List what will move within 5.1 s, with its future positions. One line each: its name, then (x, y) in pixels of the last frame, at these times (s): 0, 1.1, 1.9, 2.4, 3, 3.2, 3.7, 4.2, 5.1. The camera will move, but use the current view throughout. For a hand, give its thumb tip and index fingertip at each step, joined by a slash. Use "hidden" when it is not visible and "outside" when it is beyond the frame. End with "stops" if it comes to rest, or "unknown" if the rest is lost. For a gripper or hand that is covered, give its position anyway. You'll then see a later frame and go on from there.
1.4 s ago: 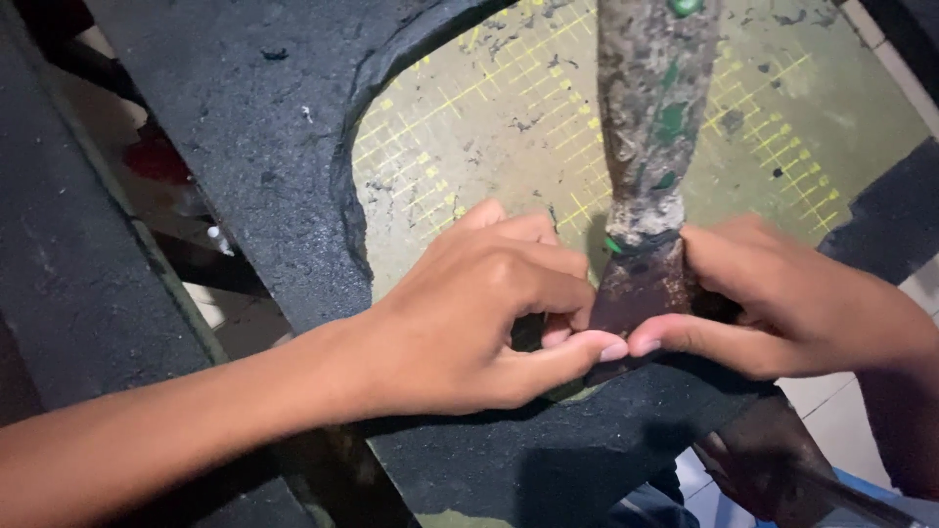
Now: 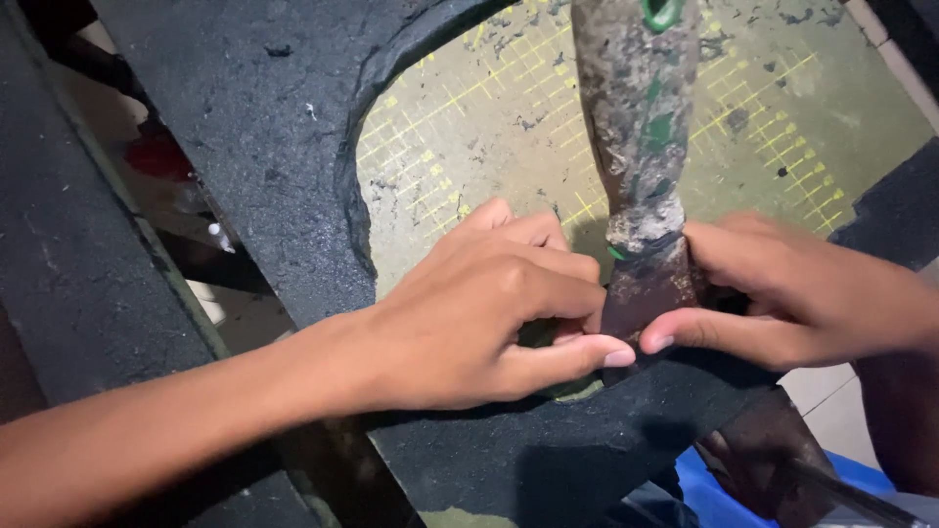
rusty putty knife with crusted green handle: (646, 219) (557, 204) (534, 214) (544, 213) (560, 212) (563, 209) (567, 225) (571, 192) (556, 218)
left hand: (627, 361)/(557, 358) (454, 344)/(393, 329) (432, 373)/(393, 356) (462, 364)/(398, 317) (471, 358)/(429, 314) (464, 352)/(434, 317) (468, 376)/(444, 315) (471, 351)/(411, 315) (444, 390)/(449, 306)
right hand: (653, 345)/(682, 320) (535, 369)/(612, 338) (520, 381)/(602, 354) (526, 362)/(614, 337) (544, 351)/(644, 308) (544, 349)/(633, 317) (539, 371)/(648, 302) (544, 350)/(606, 325) (527, 373)/(636, 316)

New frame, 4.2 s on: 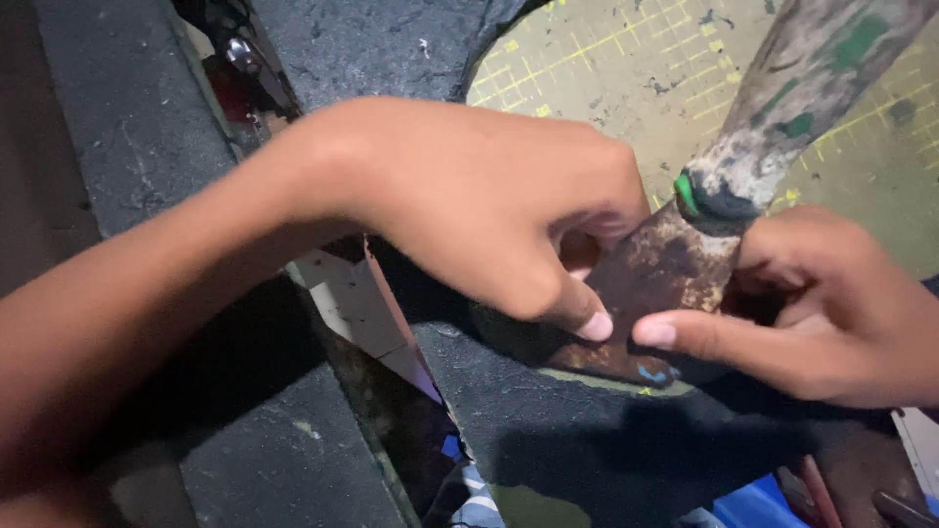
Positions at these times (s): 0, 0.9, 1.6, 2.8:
rusty putty knife with crusted green handle: (732, 170) (708, 199) (706, 213) (759, 119)
left hand: (584, 332)/(530, 284) (555, 369)/(560, 280) (541, 343)/(575, 277) (682, 327)/(556, 285)
right hand: (646, 342)/(725, 326) (624, 364)/(775, 321) (623, 379)/(782, 326) (675, 320)/(653, 288)

